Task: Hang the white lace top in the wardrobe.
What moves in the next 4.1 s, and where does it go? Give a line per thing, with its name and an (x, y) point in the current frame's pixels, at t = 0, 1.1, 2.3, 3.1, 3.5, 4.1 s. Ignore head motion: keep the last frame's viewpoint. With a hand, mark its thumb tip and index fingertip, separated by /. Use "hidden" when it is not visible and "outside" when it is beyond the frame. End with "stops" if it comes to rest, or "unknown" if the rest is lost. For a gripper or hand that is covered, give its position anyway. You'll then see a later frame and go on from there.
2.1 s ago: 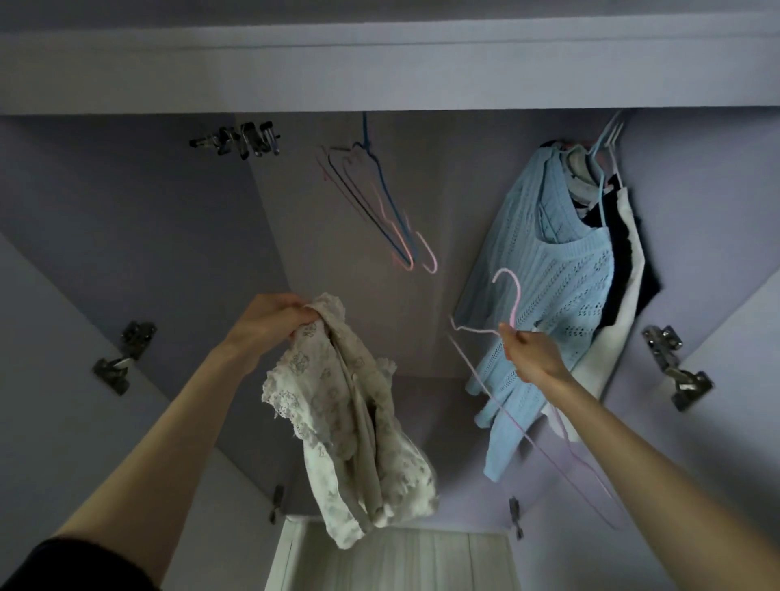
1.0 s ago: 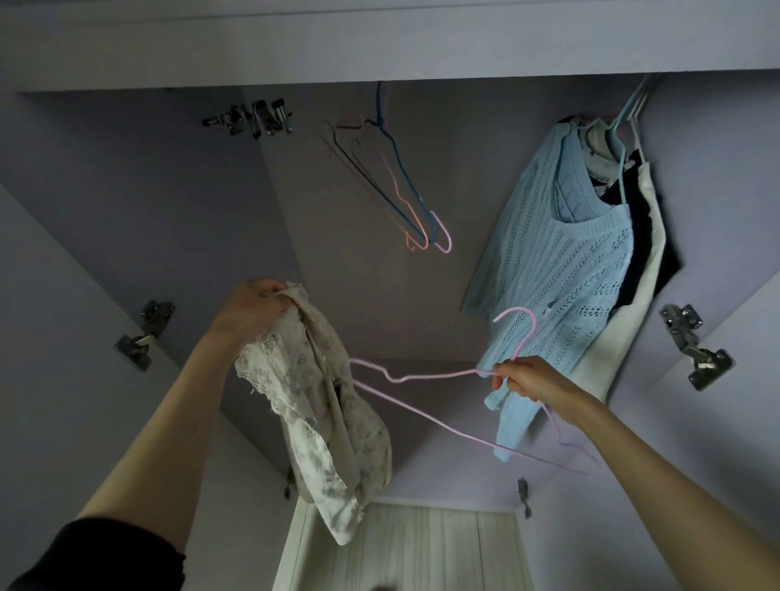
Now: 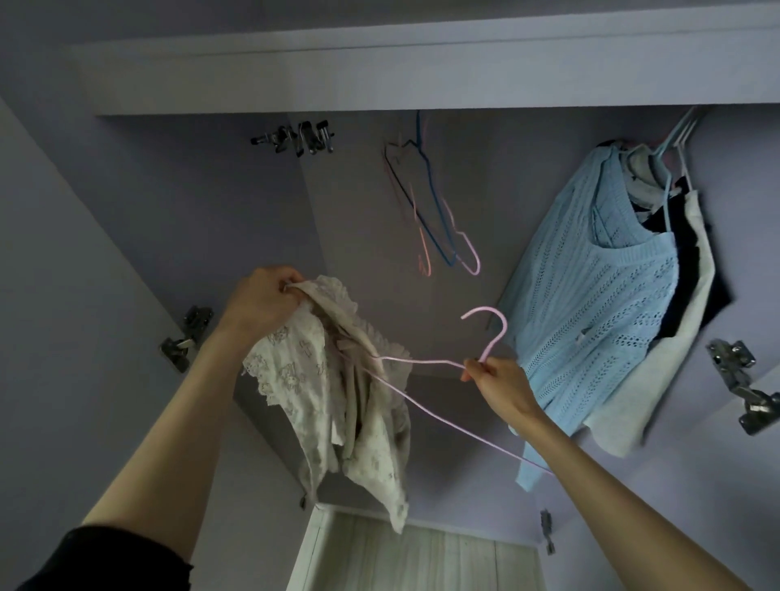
white floral lace top: (339, 388) (313, 398) (352, 383) (376, 379) (382, 364) (444, 362)
pink clothes hanger: (448, 384) (400, 371) (367, 311) (407, 272) (400, 246) (477, 241)
left hand: (299, 290)/(311, 292) (330, 328)/(342, 326) (294, 310)/(299, 298) (341, 273)/(345, 265) (336, 258)/(336, 247) (316, 270)/(317, 264)
right hand: (466, 359)/(461, 381) (419, 312)/(385, 325) (509, 312)/(492, 288) (490, 283)/(495, 256) (472, 251)/(471, 247) (544, 246)/(534, 247)

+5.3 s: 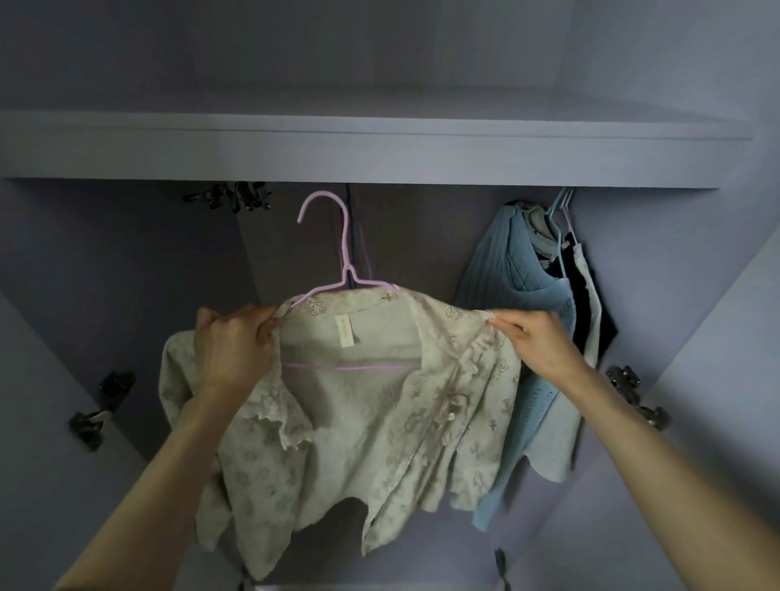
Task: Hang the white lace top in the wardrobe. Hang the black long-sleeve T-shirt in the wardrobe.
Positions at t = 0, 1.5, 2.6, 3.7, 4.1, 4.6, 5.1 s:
white floral lace top: (353, 408) (531, 404) (503, 322) (488, 405) stops
pink clothes hanger: (349, 305) (521, 291) hidden hidden hidden hidden hidden
left hand: (268, 315)/(275, 321) (442, 216)/(453, 154) (416, 225)/(444, 137) outside unknown
right hand: (488, 322)/(484, 319) (528, 294)/(519, 295) (534, 219)/(538, 221) outside unknown

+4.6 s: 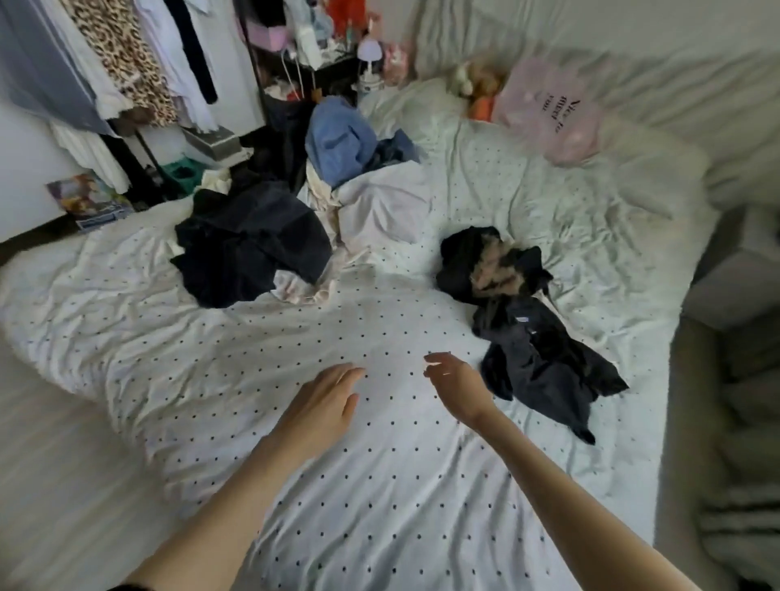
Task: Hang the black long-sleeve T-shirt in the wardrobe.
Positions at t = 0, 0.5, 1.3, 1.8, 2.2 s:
black printed T-shirt: (548, 363) (554, 350) (516, 325) outside hidden
left hand: (356, 386)/(364, 356) (428, 380)/(437, 355) (443, 288)/(436, 273) outside unknown
right hand: (432, 370)/(422, 362) (510, 347)/(513, 319) (458, 238)/(451, 234) outside unknown

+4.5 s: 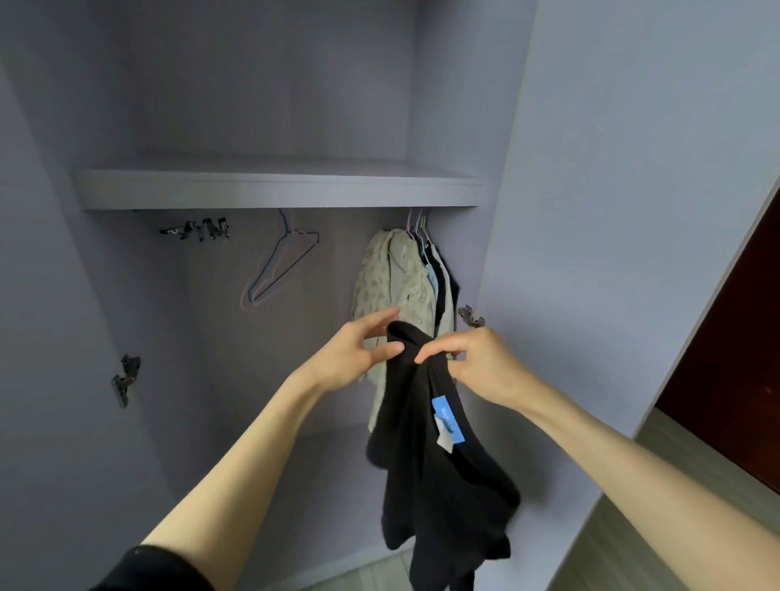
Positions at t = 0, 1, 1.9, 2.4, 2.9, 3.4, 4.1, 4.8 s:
black printed T-shirt: (439, 457) (359, 449) (339, 385) (301, 356) (256, 364) (246, 370) (298, 369) (307, 400)
pink clothes hanger: (288, 266) (288, 266) (288, 266) (288, 266) (288, 266) (308, 266) (360, 319) (362, 345)
left hand: (402, 346)/(402, 312) (313, 335)/(314, 348) (281, 316)/(280, 311) (237, 307)/(237, 306) (235, 310)/(240, 306) (225, 313)/(231, 307) (273, 335)/(282, 328) (281, 356)/(285, 352)
right hand: (452, 363)/(412, 361) (421, 358)/(424, 371) (382, 302)/(376, 306) (345, 302)/(340, 304) (281, 274)/(280, 278) (302, 257)/(299, 245) (362, 306)/(367, 318) (387, 330)/(388, 338)

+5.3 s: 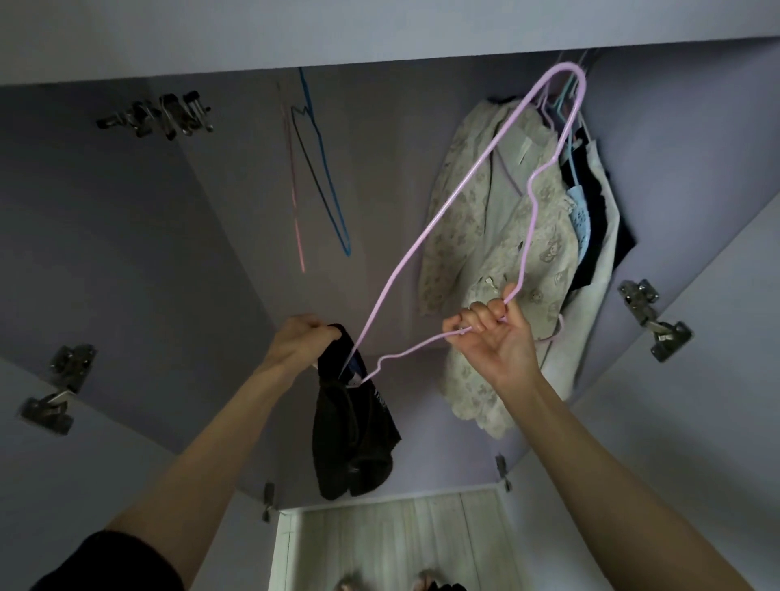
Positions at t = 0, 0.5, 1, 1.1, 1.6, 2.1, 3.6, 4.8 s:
black printed T-shirt: (351, 420) (381, 392) (387, 376) (378, 372) (333, 387) (286, 412) (502, 360) (493, 256)
pink clothes hanger: (475, 262) (415, 320) (391, 297) (379, 295) (318, 300) (279, 300) (484, 219) (526, 107)
left hand: (336, 333)/(334, 341) (276, 300)/(281, 291) (282, 304)/(285, 311) (288, 305)/(288, 311) (251, 316)/(263, 313) (188, 334)/(199, 326) (364, 174)/(409, 104) (363, 137)/(402, 22)
right hand: (505, 283)/(500, 320) (447, 297)/(457, 327) (397, 260)/(423, 292) (381, 259)/(408, 290) (315, 266)/(335, 294) (379, 309)/(376, 308) (471, 243)/(453, 218) (515, 122)/(509, 122)

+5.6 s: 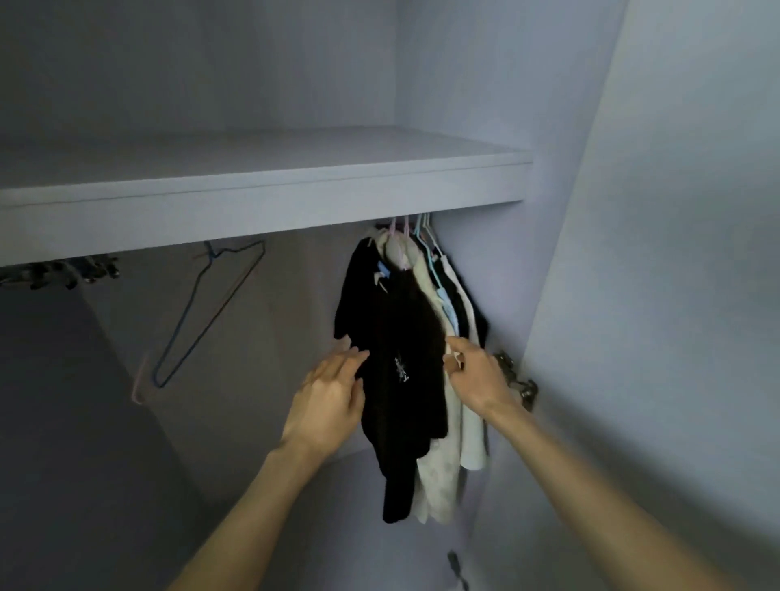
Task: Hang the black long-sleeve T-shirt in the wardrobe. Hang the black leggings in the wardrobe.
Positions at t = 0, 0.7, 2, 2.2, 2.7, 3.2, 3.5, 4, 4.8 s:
left hand: (356, 380)/(365, 345) outside unknown

